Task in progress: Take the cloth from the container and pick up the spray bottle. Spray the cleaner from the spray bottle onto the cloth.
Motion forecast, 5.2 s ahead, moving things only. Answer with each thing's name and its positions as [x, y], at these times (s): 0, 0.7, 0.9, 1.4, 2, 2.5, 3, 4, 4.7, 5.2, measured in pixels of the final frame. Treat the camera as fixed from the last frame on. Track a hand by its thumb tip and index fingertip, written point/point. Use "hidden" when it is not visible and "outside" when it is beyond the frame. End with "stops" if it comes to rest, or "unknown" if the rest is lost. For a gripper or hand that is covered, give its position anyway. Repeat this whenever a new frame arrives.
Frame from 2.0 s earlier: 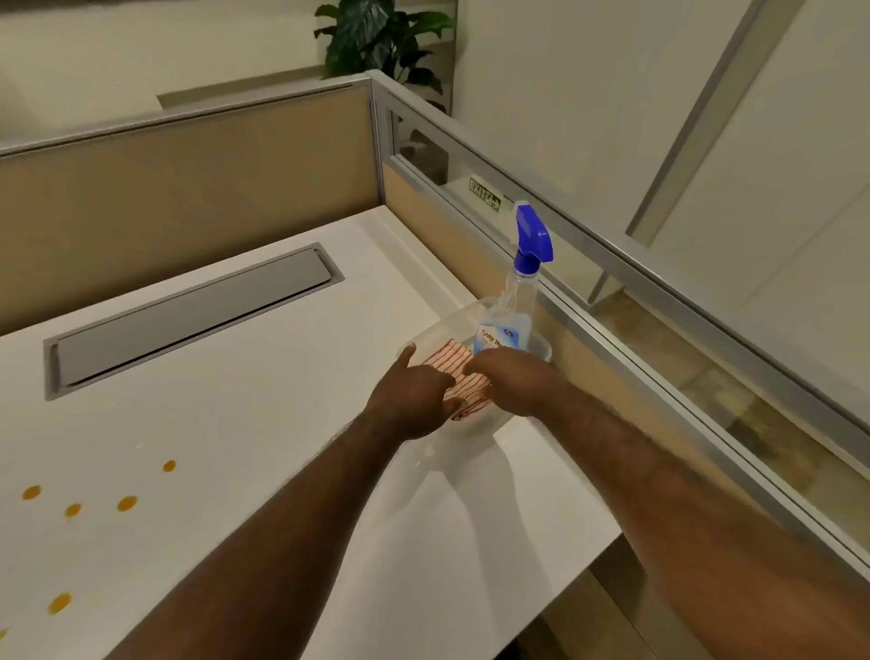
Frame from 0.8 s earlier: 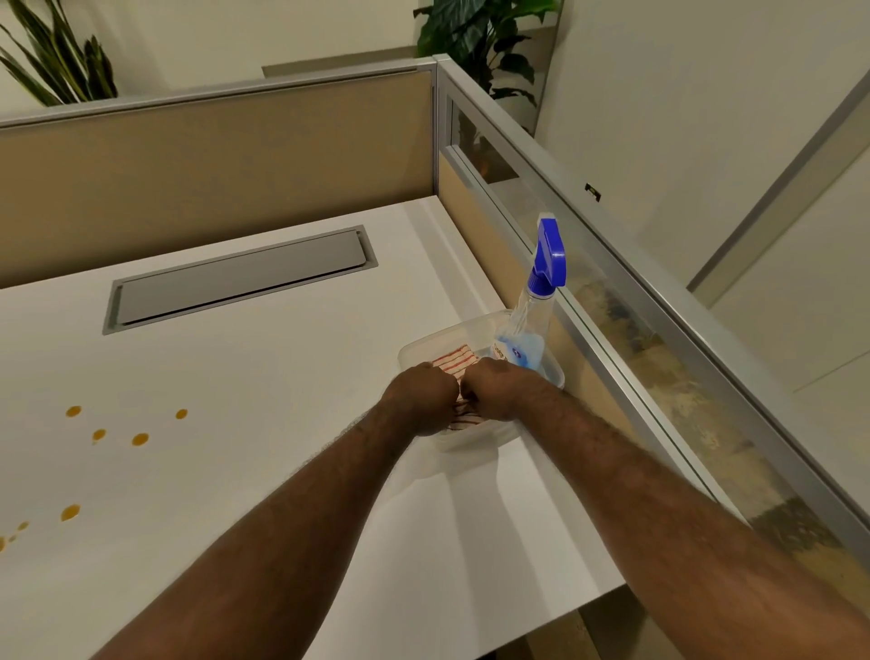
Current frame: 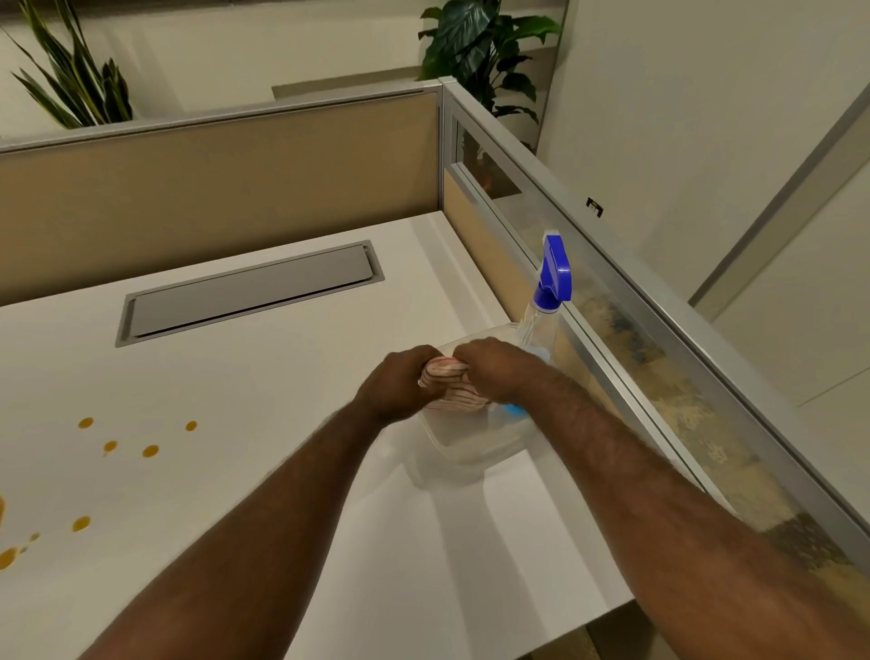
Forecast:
red and white striped cloth: [451, 384] [356, 333] [320, 327] [305, 323] [255, 292] [220, 277] [221, 294] [217, 308] [210, 365] [194, 404]
spray bottle with blue nozzle: [538, 327] [538, 327] [538, 327] [528, 340] [424, 312] [314, 402] [316, 409] [320, 443] [327, 403] [324, 403]
left hand: [445, 392]/[444, 368] [325, 301]/[325, 294] [288, 301]/[285, 296] [270, 300]/[275, 293] [217, 271]/[223, 260] [182, 269]/[187, 252] [183, 280]/[191, 265] [169, 292]/[182, 276] [167, 347]/[183, 333] [146, 387]/[166, 370]
right hand: [460, 376]/[458, 369] [403, 301]/[411, 267] [475, 343]/[514, 316] [514, 282]/[537, 276] [355, 251]/[380, 227] [224, 333]/[239, 319] [229, 339]/[244, 324] [244, 380]/[261, 367] [283, 348]/[308, 341] [279, 359]/[315, 334]

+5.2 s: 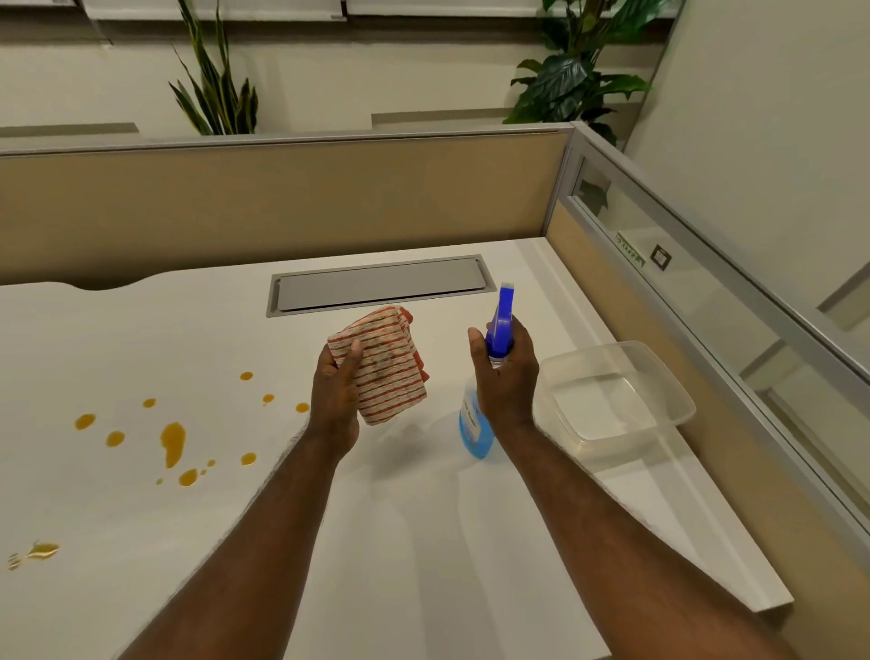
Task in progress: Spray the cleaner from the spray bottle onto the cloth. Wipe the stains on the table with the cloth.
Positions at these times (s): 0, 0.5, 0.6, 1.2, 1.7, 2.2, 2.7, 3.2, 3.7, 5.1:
red and white striped cloth: [383, 365] [384, 455] [391, 507] [341, 520] [333, 496] [363, 468] [313, 386] [339, 389] [245, 426] [190, 427]
left hand: [356, 343]/[362, 333] [349, 431]/[366, 418] [354, 469]/[375, 457] [284, 502]/[301, 492] [162, 593]/[147, 540] [164, 592]/[155, 536] [150, 576]/[164, 529] [152, 570]/[166, 526] [159, 567]/[161, 522] outside
right hand: [472, 335]/[497, 320] [443, 449]/[440, 438] [429, 470]/[403, 464] [347, 498]/[367, 470] [265, 517]/[310, 471] [322, 471]/[350, 436] [270, 398]/[290, 369] [305, 400]/[320, 376] [217, 457]/[220, 423] [161, 443]/[180, 413]

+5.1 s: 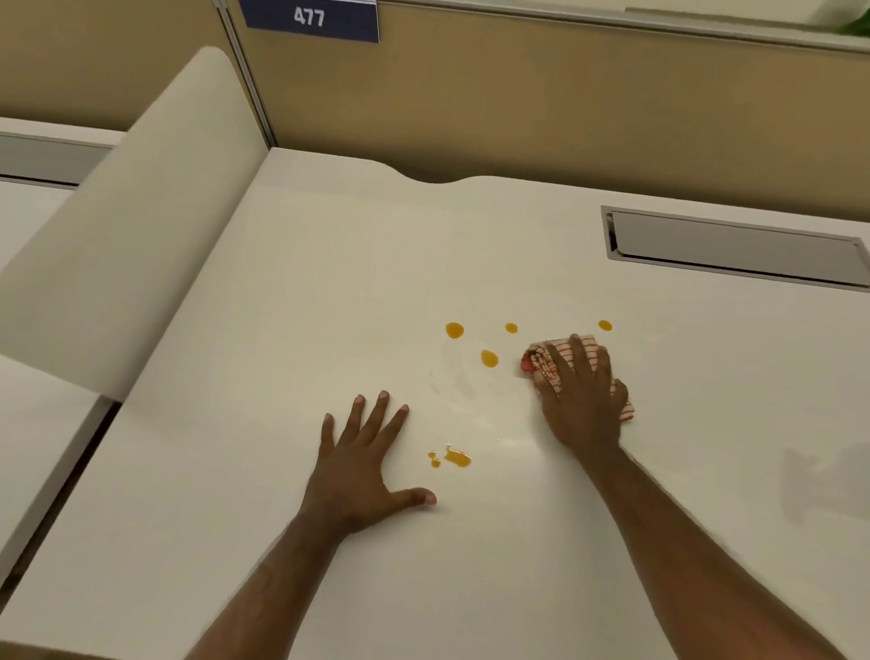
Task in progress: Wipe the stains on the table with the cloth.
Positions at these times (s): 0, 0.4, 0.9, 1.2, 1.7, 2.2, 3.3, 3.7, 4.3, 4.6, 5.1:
red and white striped cloth: [575, 373] [577, 372] [524, 382] [460, 395] [446, 409] [568, 431] [592, 446] [569, 462] [553, 464] [493, 476] [451, 492]
left hand: [434, 495]/[401, 399] [432, 515]/[398, 402] [415, 515]/[374, 410] [405, 516]/[364, 415] [404, 518]/[364, 417] [405, 517]/[356, 414] [442, 567]/[391, 442] [443, 577]/[382, 459] [436, 576]/[379, 462] [422, 573]/[377, 463] [416, 571]/[374, 463]
right hand: [545, 380]/[554, 351] [530, 371]/[550, 344] [511, 399]/[523, 364] [429, 426]/[434, 387] [407, 433]/[420, 393] [552, 442]/[557, 413] [559, 458]/[568, 422] [541, 487]/[546, 445] [500, 472]/[525, 440] [454, 486]/[479, 455] [398, 511]/[427, 469]

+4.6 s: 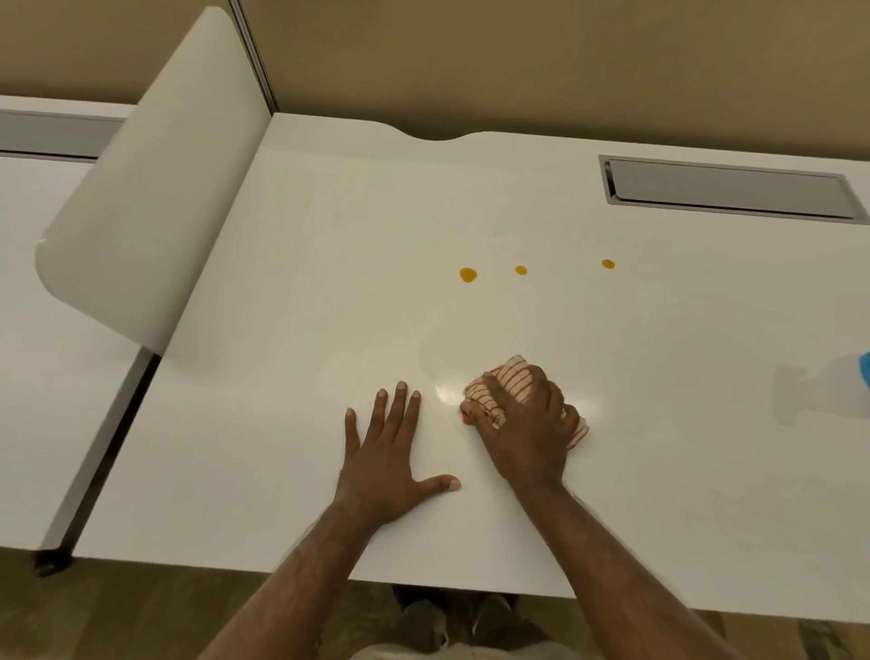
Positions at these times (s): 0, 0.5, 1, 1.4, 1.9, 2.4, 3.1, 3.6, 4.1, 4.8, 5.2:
red and white striped cloth: [514, 396] [477, 411] [499, 403] [703, 395] [637, 269] [459, 276] [608, 372] [550, 321] [460, 358] [528, 364] [432, 393]
left hand: [458, 475]/[409, 388] [453, 473]/[406, 388] [453, 474]/[403, 387] [462, 472]/[404, 374] [471, 436]/[400, 346] [473, 427]/[395, 338] [472, 426]/[405, 339] [456, 433]/[392, 346] [425, 450]/[360, 358] [437, 462]/[377, 362] [422, 460]/[364, 358]
right hand: [479, 406]/[499, 380] [430, 429]/[453, 394] [458, 416]/[482, 387] [661, 377]/[694, 370] [601, 255]/[625, 249] [428, 291]/[441, 272] [569, 379]/[590, 359] [498, 313]/[521, 300] [426, 379]/[438, 352] [488, 364]/[513, 346] [406, 419]/[414, 383]

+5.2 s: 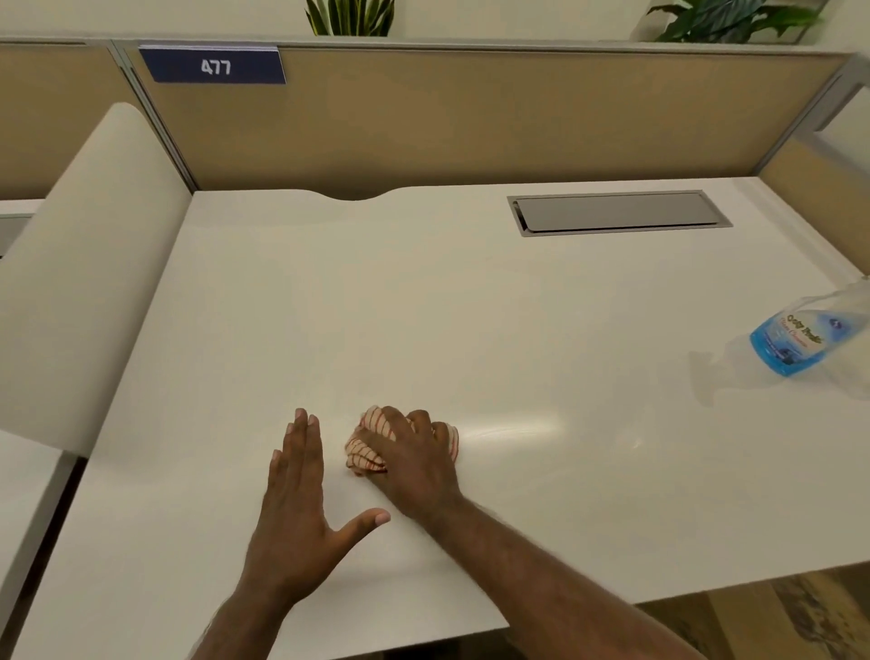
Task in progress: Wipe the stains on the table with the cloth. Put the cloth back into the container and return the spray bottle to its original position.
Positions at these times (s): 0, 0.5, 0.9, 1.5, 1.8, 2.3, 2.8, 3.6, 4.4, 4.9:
red and white striped cloth: [390, 440] [667, 418] [702, 405] [834, 439] outside outside outside outside [868, 349] outside
left hand: [387, 509]/[314, 417] [473, 510]/[400, 407] [600, 451]/[553, 389] [838, 422]/[804, 381] [847, 412]/[838, 384] outside outside outside outside outside
right hand: [368, 471]/[371, 433] [631, 414]/[655, 400] [724, 360]/[689, 355] outside/[805, 384] outside outside outside outside outside outside

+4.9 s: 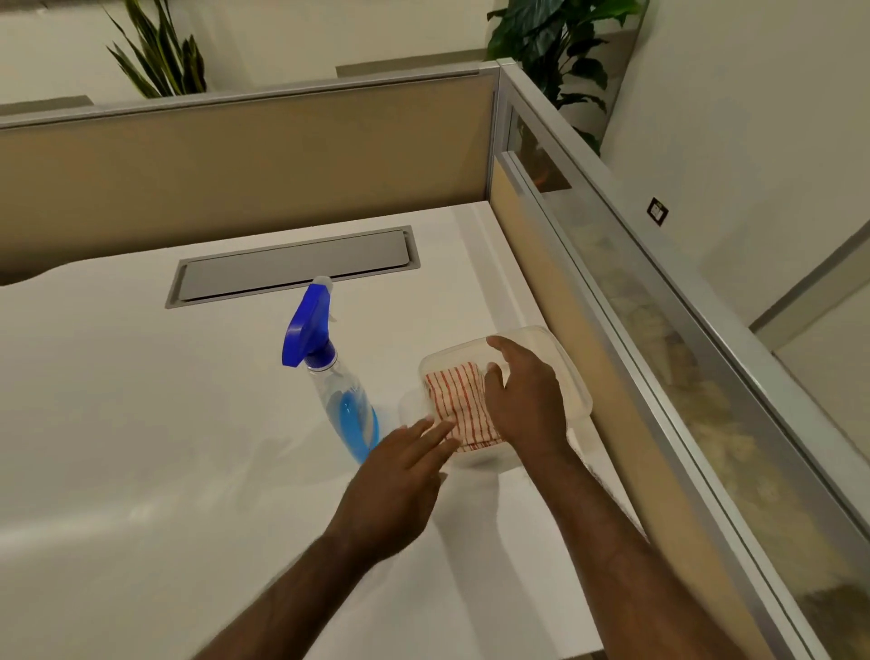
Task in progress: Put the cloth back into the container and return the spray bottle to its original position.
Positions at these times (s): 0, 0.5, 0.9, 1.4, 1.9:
spray bottle with blue nozzle: [336, 381] [336, 381] [341, 375] [478, 297] [557, 332]
left hand: [446, 483]/[462, 440] [370, 484]/[314, 427] [365, 482]/[318, 421] stops
right hand: [490, 359]/[493, 333] [325, 413]/[373, 358] [315, 400]/[355, 373] [437, 319]/[494, 280] [526, 350]/[565, 322]

